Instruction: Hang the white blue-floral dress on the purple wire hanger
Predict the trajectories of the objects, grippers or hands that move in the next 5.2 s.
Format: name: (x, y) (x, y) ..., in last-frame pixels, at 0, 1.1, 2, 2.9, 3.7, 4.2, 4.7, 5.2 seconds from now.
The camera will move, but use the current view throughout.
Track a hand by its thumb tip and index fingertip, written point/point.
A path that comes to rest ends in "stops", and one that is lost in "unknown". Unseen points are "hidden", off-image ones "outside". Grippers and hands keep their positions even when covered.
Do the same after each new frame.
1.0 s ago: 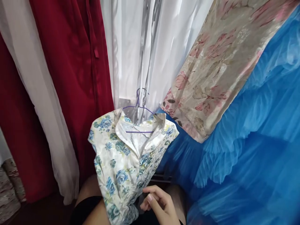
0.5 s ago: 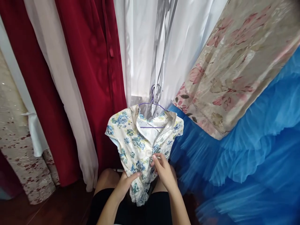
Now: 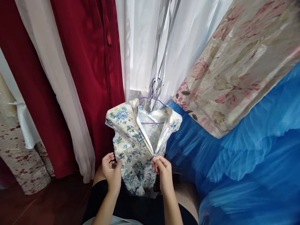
white blue-floral dress: (138, 149) (145, 144) (149, 149) (179, 171) (149, 141) (144, 141) (145, 135) (143, 140)
purple wire hanger: (151, 101) (151, 101) (151, 101) (151, 101) (151, 101) (151, 101) (146, 90) (136, 90)
left hand: (124, 159)/(118, 154) (147, 126)/(151, 121) (125, 129)/(124, 130) (155, 174)/(148, 175) (116, 120)/(116, 122) (129, 97)/(124, 97) (130, 98)/(126, 101) (124, 99)/(118, 104)
right hand: (154, 157)/(153, 165) (155, 115)/(154, 121) (158, 143)/(159, 150) (192, 148)/(195, 152) (168, 111)/(168, 111) (173, 112)/(173, 114) (170, 102)/(166, 99) (156, 102)/(154, 101)

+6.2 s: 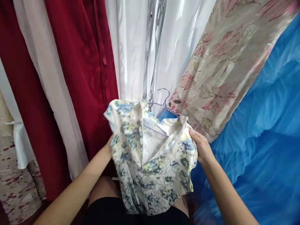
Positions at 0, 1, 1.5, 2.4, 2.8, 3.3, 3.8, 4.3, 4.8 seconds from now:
white blue-floral dress: (150, 162) (141, 154) (141, 159) (148, 153) (149, 151) (149, 150) (148, 151) (149, 150) (147, 147)
purple wire hanger: (164, 108) (152, 114) stops
left hand: (123, 127)/(133, 135) (132, 163)/(131, 160) (128, 165)/(124, 160) (151, 180)/(150, 183) (148, 181)/(148, 184) (150, 179)/(150, 181) (149, 180)/(149, 183) (149, 179)/(148, 183) (151, 180)/(150, 184)
right hand: (186, 129)/(183, 131) (141, 167)/(141, 174) (148, 173)/(150, 181) (153, 168)/(155, 175) (146, 178)/(150, 185) (149, 178)/(152, 181) (153, 176)/(153, 180) (152, 176)/(151, 179) (155, 151)/(155, 154)

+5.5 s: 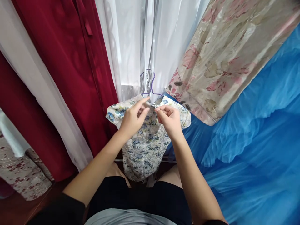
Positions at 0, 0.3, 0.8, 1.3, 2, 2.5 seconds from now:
white blue-floral dress: (146, 137) (147, 135) (146, 130) (160, 147) (152, 185) (143, 154)
left hand: (148, 112)/(151, 105) (150, 103)/(150, 106) (103, 93)/(106, 95) (134, 124)/(135, 127) (154, 161)/(158, 168) (109, 126)/(107, 124)
right hand: (155, 109)/(157, 113) (152, 111)/(155, 116) (152, 126)/(154, 129) (180, 143)/(182, 149) (167, 153)/(163, 150) (163, 138)/(161, 131)

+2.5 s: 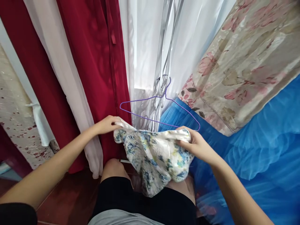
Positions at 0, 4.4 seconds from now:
white blue-floral dress: (155, 156) (145, 145)
left hand: (123, 125)/(122, 123) (128, 150)/(137, 143)
right hand: (176, 142)/(175, 135) (160, 155)/(158, 159)

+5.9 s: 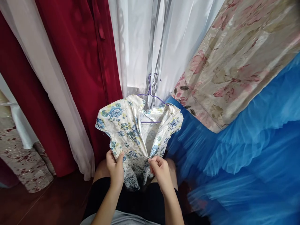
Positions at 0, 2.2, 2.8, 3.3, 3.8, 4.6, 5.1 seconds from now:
white blue-floral dress: (138, 144) (145, 139) (148, 161) (159, 186) (156, 175) (143, 145) (143, 132)
left hand: (123, 151)/(116, 147) (111, 124)/(110, 125) (144, 142)/(146, 142) (153, 183)/(157, 182) (131, 166)/(126, 166) (111, 132)/(108, 135) (109, 105)/(113, 103)
right hand: (149, 158)/(153, 166) (151, 137)/(152, 143) (163, 149)/(157, 150) (163, 173)/(159, 168) (179, 166)/(177, 158) (162, 108)/(159, 103) (165, 107)/(164, 107)

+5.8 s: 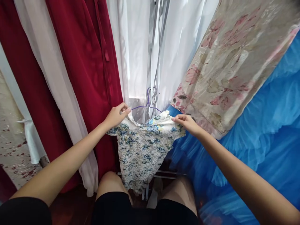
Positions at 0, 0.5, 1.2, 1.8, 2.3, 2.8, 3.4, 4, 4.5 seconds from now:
white blue-floral dress: (143, 145) (140, 166) (142, 149) (149, 157) (145, 152) (154, 148) (155, 142) (154, 144) (152, 145)
purple wire hanger: (148, 108) (113, 115) (168, 102) (157, 109) stops
left hand: (130, 108)/(128, 111) (117, 100)/(119, 114) unknown
right hand: (173, 117)/(179, 123) (143, 130)/(143, 134) (178, 133)/(184, 117) (176, 136)/(179, 119) (154, 158)/(156, 168) (158, 167)/(159, 174) (156, 166)/(155, 174) (154, 162)/(154, 159) (152, 166)/(152, 169)

